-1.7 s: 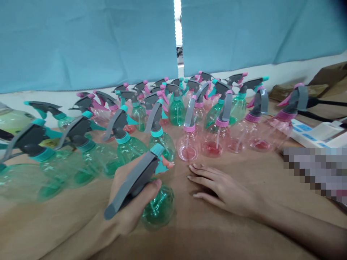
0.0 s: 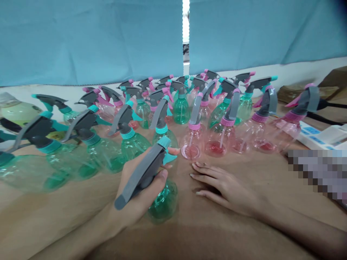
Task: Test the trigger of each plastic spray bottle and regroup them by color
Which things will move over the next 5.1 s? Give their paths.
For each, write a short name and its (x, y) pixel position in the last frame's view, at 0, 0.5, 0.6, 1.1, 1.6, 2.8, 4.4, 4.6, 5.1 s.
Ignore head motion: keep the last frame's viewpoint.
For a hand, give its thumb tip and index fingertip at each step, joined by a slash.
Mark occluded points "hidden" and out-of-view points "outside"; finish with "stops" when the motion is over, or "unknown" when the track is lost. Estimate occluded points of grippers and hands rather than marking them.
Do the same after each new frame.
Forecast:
green spray bottle with grey and teal trigger: (159, 186) (158, 186) (159, 186) (158, 187) (157, 188) (159, 187) (157, 188) (158, 187) (159, 196)
left hand: (167, 171)/(174, 151) (168, 172)/(176, 151) (167, 173)/(176, 150) (163, 174)/(173, 154) (163, 177)/(175, 167) (169, 173)/(174, 151) (169, 168)/(176, 151) (170, 168)/(177, 149) (172, 193)/(166, 166)

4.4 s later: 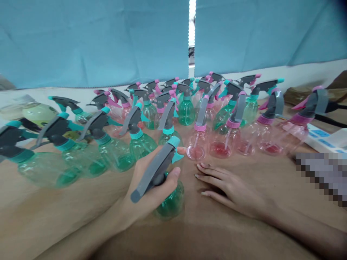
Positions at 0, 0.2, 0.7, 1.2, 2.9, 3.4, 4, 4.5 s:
green spray bottle with grey and teal trigger: (165, 185) (166, 184) (167, 192) (69, 242) (2, 179) (7, 181) outside outside
green spray bottle with grey and teal trigger: (36, 162) (36, 162) (36, 162) (36, 162) (43, 171) (45, 172) (35, 243) (107, 215)
left hand: (177, 166)/(183, 150) (178, 167)/(184, 148) (180, 191)/(174, 165) (73, 244)/(85, 213) outside outside/(3, 168) outside/(8, 202) (108, 207)/(116, 180)
right hand: (206, 194)/(196, 177) (206, 194)/(196, 176) (205, 191)/(195, 178) (176, 197)/(174, 190) (16, 191)/(41, 161) (21, 191)/(46, 164) outside/(47, 222) outside/(103, 208)

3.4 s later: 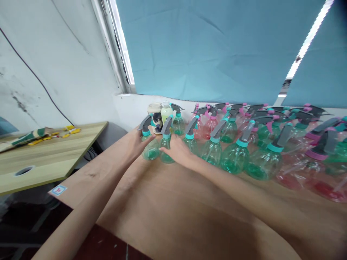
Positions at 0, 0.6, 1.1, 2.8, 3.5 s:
green spray bottle with grey and teal trigger: (166, 142) (191, 180) (239, 184) (263, 178) hidden
left hand: (155, 135)/(150, 132) (202, 182)/(191, 150) (258, 176)/(262, 161) (267, 167)/(282, 157) unknown
right hand: (160, 148)/(169, 138) (183, 198)/(189, 171) (226, 208)/(225, 179) (286, 216)/(270, 188) (286, 213)/(269, 188)

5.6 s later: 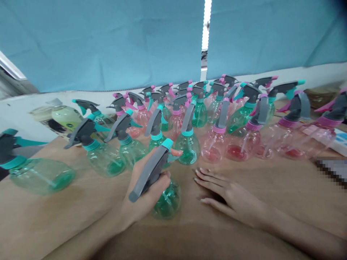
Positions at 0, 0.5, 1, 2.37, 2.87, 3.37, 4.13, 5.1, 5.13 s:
green spray bottle with grey and teal trigger: (163, 186) (162, 184) (163, 184) (146, 199) (147, 191) (147, 192) (147, 191) hidden hidden
left hand: (168, 172)/(177, 156) (167, 172)/(178, 152) (167, 173)/(178, 152) (154, 185)/(163, 181) (154, 179)/(169, 163) (156, 180)/(171, 165) (156, 180)/(171, 162) unknown

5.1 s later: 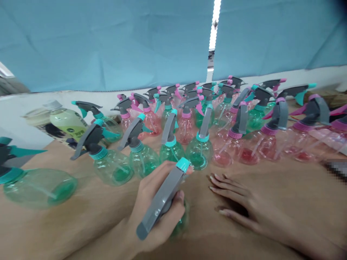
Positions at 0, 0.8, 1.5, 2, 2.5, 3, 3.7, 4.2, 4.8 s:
green spray bottle with grey and teal trigger: hidden (173, 205) (177, 204) (176, 205) (172, 205) (169, 220) (57, 216) (67, 186) (73, 174)
right hand: (225, 212)/(211, 188) (225, 213)/(211, 188) (224, 213)/(210, 189) (224, 211)/(210, 189) (224, 212)/(211, 189) (215, 204)/(209, 188) (114, 204)/(121, 176) (96, 183)/(111, 146) (97, 177)/(115, 152)

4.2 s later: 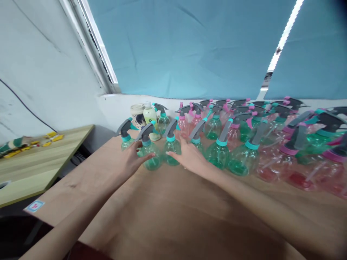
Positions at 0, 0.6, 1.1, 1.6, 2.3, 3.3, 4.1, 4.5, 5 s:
green spray bottle with grey and teal trigger: (149, 149) (151, 144) (152, 140) stops
green spray bottle with grey and teal trigger: (172, 144) (171, 144) (169, 153) (178, 189) (235, 195) (247, 185) (246, 182) (245, 182) (236, 173)
left hand: (155, 153)/(147, 144) (156, 147)/(150, 140) (150, 155)/(142, 141) (190, 188)/(183, 159) (242, 178)/(246, 160) (251, 175)/(263, 169) (252, 174)/(268, 166) (252, 174)/(265, 168) (242, 167)/(253, 156)
right hand: (169, 152)/(177, 132) (166, 150)/(175, 138) (164, 160)/(174, 151) (171, 206)/(179, 185) (236, 231)/(228, 182) (258, 222)/(243, 189) (262, 220)/(247, 191) stops

